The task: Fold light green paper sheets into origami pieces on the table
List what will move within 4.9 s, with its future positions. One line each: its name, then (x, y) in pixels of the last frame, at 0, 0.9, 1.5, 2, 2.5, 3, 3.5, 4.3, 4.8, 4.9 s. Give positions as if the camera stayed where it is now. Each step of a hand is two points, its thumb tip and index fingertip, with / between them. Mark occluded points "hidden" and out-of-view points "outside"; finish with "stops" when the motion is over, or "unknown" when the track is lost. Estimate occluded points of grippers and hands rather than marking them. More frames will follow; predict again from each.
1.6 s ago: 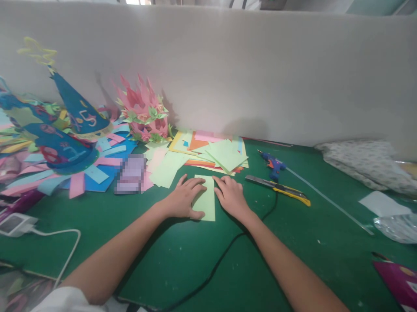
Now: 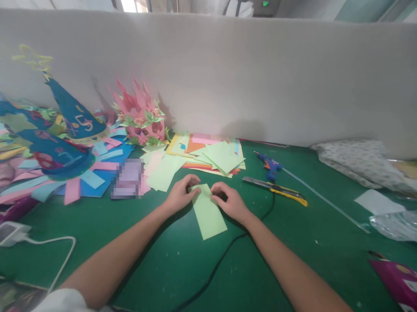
light green paper sheet: (208, 211) (204, 200) (209, 197) (210, 201) (210, 202) (209, 202) (209, 201) (208, 189) stops
left hand: (199, 189)/(199, 183) (204, 189)/(203, 193) (209, 193)/(203, 187) (207, 190)/(201, 193) (208, 192)/(201, 195) (206, 191)/(199, 194) (205, 190)/(199, 193) (204, 201)/(208, 203) (207, 206)/(212, 211) (207, 207)/(211, 214)
right hand: (213, 196)/(210, 191) (210, 195)/(218, 200) (213, 191)/(215, 194) (212, 194)/(219, 198) (214, 193)/(219, 198) (216, 189)/(219, 198) (218, 188)/(217, 196) (220, 189)/(219, 185) (219, 193)/(218, 186) (220, 194)/(218, 187)

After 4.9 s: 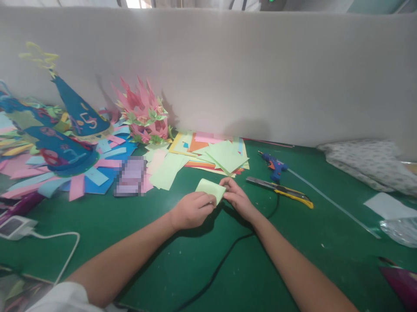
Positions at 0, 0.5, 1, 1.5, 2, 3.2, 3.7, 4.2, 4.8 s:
light green paper sheet: (210, 191) (210, 192) (208, 196) (209, 199) (209, 199) (206, 195) stops
left hand: (210, 207)/(213, 214) (212, 207)/(217, 211) (205, 186)/(200, 191) (207, 187)/(199, 191) (208, 187)/(198, 191) (200, 186)/(198, 184) (196, 189)/(205, 189) (208, 197)/(206, 190) (206, 197)/(204, 190)
right hand: (223, 194)/(221, 187) (221, 192)/(222, 188) (219, 190)/(222, 190) (220, 189)/(222, 191) (221, 188)/(224, 192) (214, 191)/(216, 188) (212, 192)/(208, 190) (213, 192)/(209, 192) (214, 204)/(213, 208)

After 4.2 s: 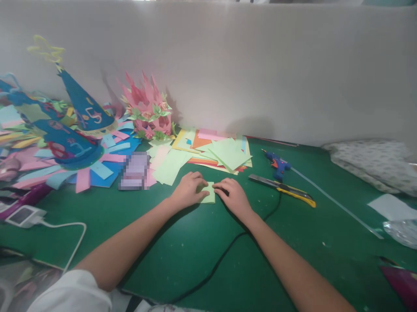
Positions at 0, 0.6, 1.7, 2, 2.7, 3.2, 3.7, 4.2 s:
light green paper sheet: (207, 192) (206, 193) (210, 191) (213, 188) (215, 185) (214, 182) (213, 195) (212, 198)
left hand: (210, 193)/(208, 186) (209, 193)/(207, 186) (211, 189)/(211, 176) (212, 192)/(207, 167) (200, 189)/(200, 174) (193, 182)/(201, 166) (201, 184)/(194, 190) (214, 212)/(221, 195)
right hand: (215, 188)/(211, 189) (217, 200)/(215, 204) (221, 197)/(218, 181) (226, 185)/(222, 183) (228, 179)/(230, 185) (227, 183)/(232, 187) (229, 186)/(227, 168) (224, 187)/(227, 165)

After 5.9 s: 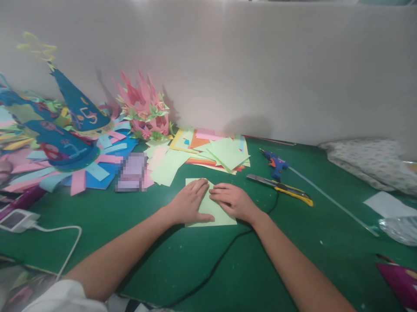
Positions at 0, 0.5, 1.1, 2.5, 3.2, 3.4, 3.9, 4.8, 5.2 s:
left hand: (216, 221)/(211, 187) (217, 221)/(211, 188) (209, 199)/(209, 188) (207, 200)/(208, 185) (210, 191)/(211, 189) (209, 191)/(209, 187) (208, 195)/(208, 186) (207, 200)/(205, 191) (208, 199)/(206, 191)
right hand: (218, 199)/(208, 199) (217, 199)/(208, 200) (217, 199)/(208, 200) (217, 199)/(208, 199) (217, 199)/(207, 200) (217, 198)/(211, 201) (214, 190)/(207, 185) (209, 192)/(207, 192) (209, 191)/(206, 186)

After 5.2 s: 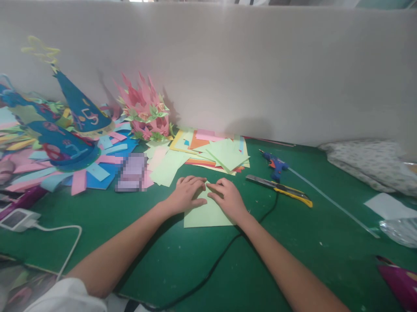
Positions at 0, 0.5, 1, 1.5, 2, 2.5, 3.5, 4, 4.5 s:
left hand: (207, 200)/(205, 192) (208, 200)/(208, 189) (208, 200)/(208, 187) (210, 199)/(207, 191) (211, 195)/(206, 190) (209, 196)/(205, 192) (208, 197)/(207, 179) (213, 208)/(203, 184) (211, 206)/(213, 187)
right hand: (209, 192)/(206, 186) (208, 192)/(208, 187) (209, 193)/(212, 190) (209, 192)/(207, 183) (209, 194)/(211, 189) (228, 193)/(238, 205) (210, 203)/(208, 187) (211, 203)/(209, 185) (222, 187)/(217, 182)

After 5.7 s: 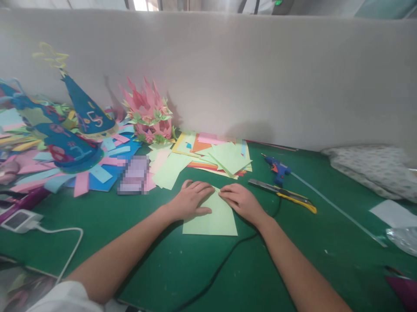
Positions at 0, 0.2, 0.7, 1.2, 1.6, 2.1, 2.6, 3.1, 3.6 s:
left hand: (214, 210)/(216, 192) (214, 210)/(216, 190) (213, 210)/(215, 191) (213, 210)/(216, 191) (213, 210)/(216, 191) (214, 210)/(216, 192) (213, 200)/(216, 192) stops

